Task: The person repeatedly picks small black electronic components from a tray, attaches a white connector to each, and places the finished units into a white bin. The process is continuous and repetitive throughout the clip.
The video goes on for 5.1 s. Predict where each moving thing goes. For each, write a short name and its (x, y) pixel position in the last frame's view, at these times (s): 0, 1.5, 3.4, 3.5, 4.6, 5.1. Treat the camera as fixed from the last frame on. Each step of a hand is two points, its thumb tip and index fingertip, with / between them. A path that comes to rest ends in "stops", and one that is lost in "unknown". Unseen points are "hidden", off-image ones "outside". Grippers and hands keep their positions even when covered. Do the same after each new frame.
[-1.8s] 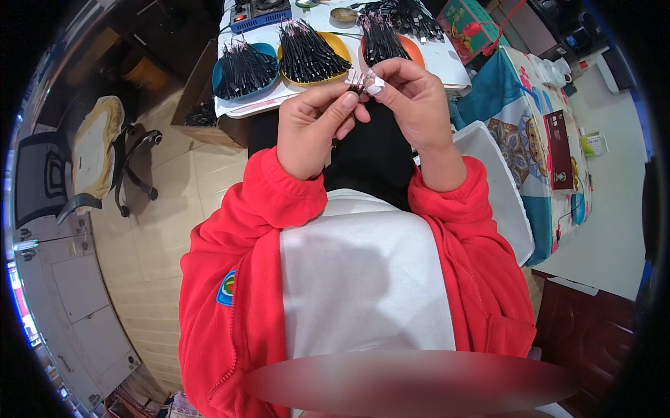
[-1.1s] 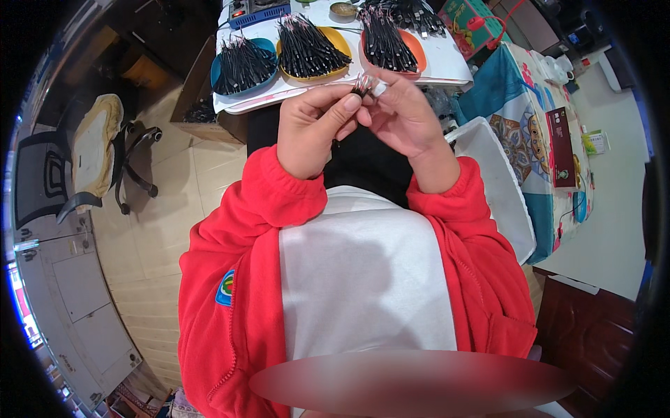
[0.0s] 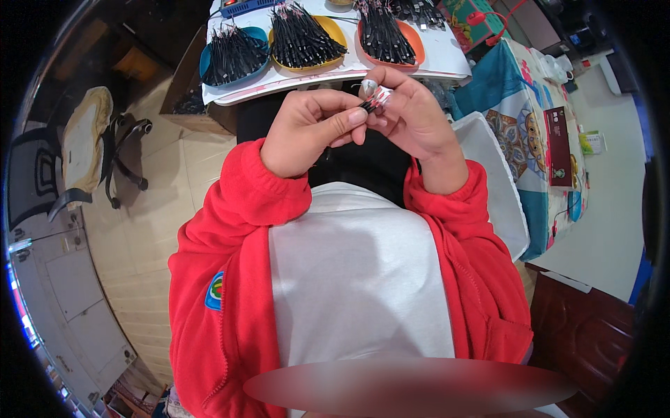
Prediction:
black cable bundle with stripped wire ends: (368, 106) (359, 103) (361, 126) (361, 127) (360, 142) (358, 142)
left hand: (361, 112)/(372, 117) (354, 112)/(361, 113) (350, 132)/(357, 129) (352, 134)/(358, 131) (351, 144)/(364, 140) (349, 145)/(357, 139)
right hand: (383, 90)/(367, 85) (372, 88)/(366, 90) (378, 132)/(373, 120) (380, 131)/(377, 114) (374, 142)/(377, 131) (381, 146)/(380, 133)

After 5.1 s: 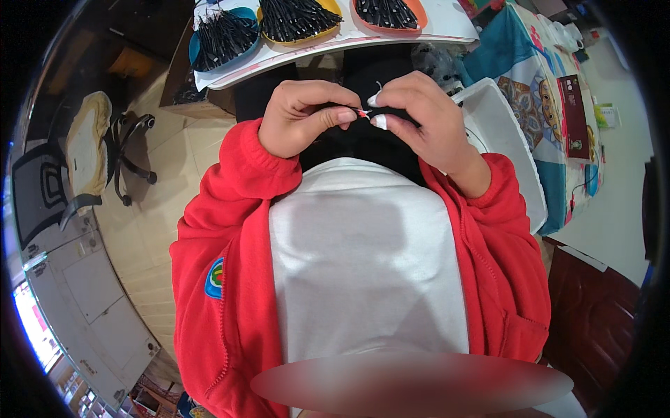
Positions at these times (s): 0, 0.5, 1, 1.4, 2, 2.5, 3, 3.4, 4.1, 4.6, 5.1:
black cable bundle with stripped wire ends: (360, 113) (364, 103) (373, 51) (354, 14) outside outside outside outside outside outside outside
left hand: (351, 116)/(359, 109) (355, 105)/(364, 100) (358, 52)/(375, 50) (342, 17)/(355, 15) outside outside outside outside outside outside outside
right hand: (387, 115)/(383, 101) (389, 111)/(382, 99) (386, 48)/(389, 37) (369, 15)/(365, 3) (374, 6)/outside (371, 15)/(364, 6) (368, 15)/(361, 6) (375, 23)/(368, 12) (364, 33)/(358, 27) (364, 35)/(358, 28) (334, 22)/(328, 1)

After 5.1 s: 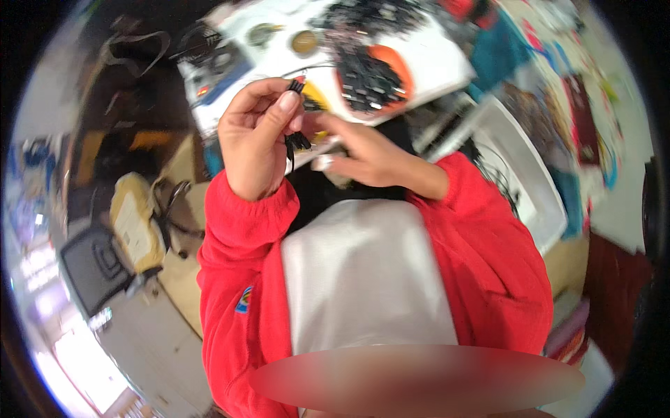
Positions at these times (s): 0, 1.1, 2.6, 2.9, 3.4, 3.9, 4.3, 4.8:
black cable bundle with stripped wire ends: (294, 110) (476, 160) hidden hidden hidden hidden hidden hidden
black cable bundle with stripped wire ends: hidden hidden (212, 155) (236, 163) (266, 158) (277, 144) (274, 152) (277, 159)
left hand: (289, 98)/(288, 83) (221, 151)/(218, 149) (203, 145)/(202, 141) (222, 143)/(228, 137) (247, 143)/(247, 136) (273, 150)/(272, 145) (267, 160)/(273, 155) (269, 166)/(274, 159)
right hand: (324, 155)/(312, 126) (478, 142)/(486, 145) (285, 103)/(300, 98) (278, 99)/(290, 94) (279, 155)/(283, 149) (279, 135)/(275, 126) (280, 146)/(277, 135) (280, 145)/(274, 139)

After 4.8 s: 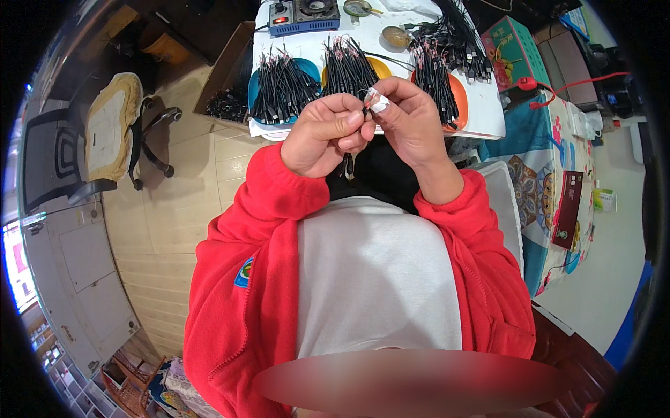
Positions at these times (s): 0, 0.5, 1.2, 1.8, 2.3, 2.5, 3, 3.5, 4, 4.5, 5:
black cable bundle with stripped wire ends: (365, 112) (366, 113) (369, 112) (370, 116) (380, 127) (377, 109) (377, 101) (370, 111) (377, 114) (385, 107) (385, 108)
left hand: (354, 114)/(363, 110) (355, 114)/(367, 111) (357, 115)/(367, 111) (360, 118)/(372, 116) (375, 129)/(381, 121) (372, 115)/(379, 111) (371, 105)/(380, 104) (370, 98)/(380, 94) (373, 102)/(383, 93) (379, 110)/(389, 106) (378, 109)/(389, 113)
right hand: (377, 101)/(370, 93) (375, 104)/(369, 96) (377, 105)/(377, 96) (381, 105)/(373, 95) (385, 107)/(375, 107) (423, 87)/(418, 87) (450, 85)/(454, 86) (455, 79)/(458, 74) (387, 118)/(384, 110) (399, 104)/(398, 95) (398, 102)/(389, 97)

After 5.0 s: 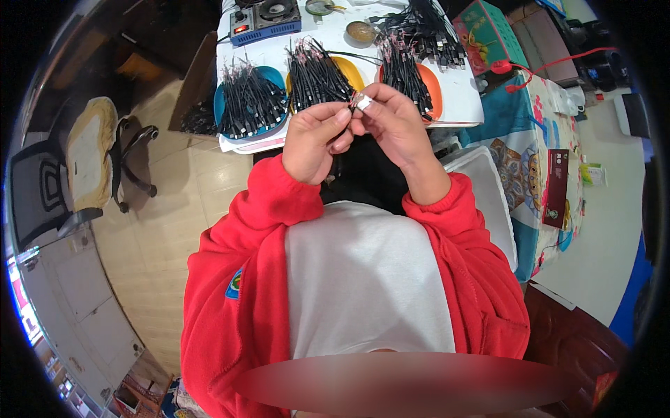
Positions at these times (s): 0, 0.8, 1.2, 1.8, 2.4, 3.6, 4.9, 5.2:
black cable bundle with stripped wire ends: (352, 109) (344, 109) (342, 111) (337, 113) (361, 130) (280, 125) (368, 175) (376, 180)
left hand: (344, 111)/(357, 114) (338, 113)/(348, 118) (337, 115)/(346, 121) (330, 116)/(340, 121) (360, 95)/(374, 97) (267, 93)/(281, 89) (362, 178)/(370, 168) (369, 184)/(368, 179)
right hand: (365, 101)/(355, 97) (395, 17)/(391, 12) (399, 15)/(397, 13) (410, 17)/(404, 16) (477, 51)/(478, 44) (357, 216)/(352, 212) (412, 173)/(407, 158) (398, 178)/(394, 167)

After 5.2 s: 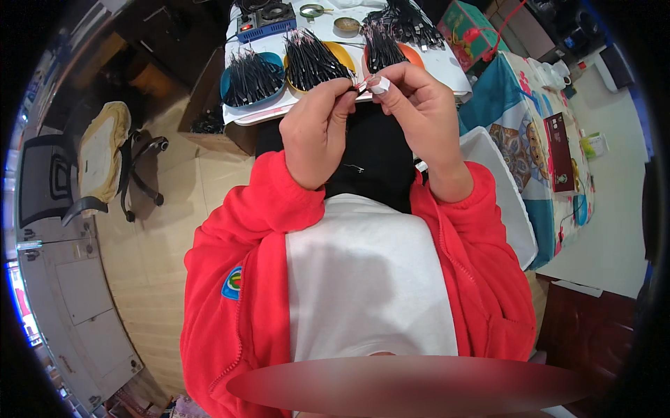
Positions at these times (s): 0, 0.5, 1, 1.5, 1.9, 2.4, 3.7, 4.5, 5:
black cable bundle with stripped wire ends: (357, 90) (345, 92) (368, 113) (374, 127) (376, 126) (372, 120) (369, 131) (374, 133) (372, 142)
left hand: (351, 94)/(349, 88) (340, 96)/(350, 95) (358, 116)/(372, 115) (368, 135)/(377, 132) (367, 129)/(378, 132) (368, 123)/(377, 125) (363, 133)/(369, 144) (363, 141)/(368, 133) (364, 150)/(368, 146)
right hand: (377, 84)/(373, 79) (363, 92)/(357, 84) (388, 104)/(372, 93) (388, 114)/(368, 104) (385, 115)/(369, 99) (378, 112)/(377, 85) (385, 127)/(385, 116) (383, 137)/(385, 132) (383, 143)/(385, 130)

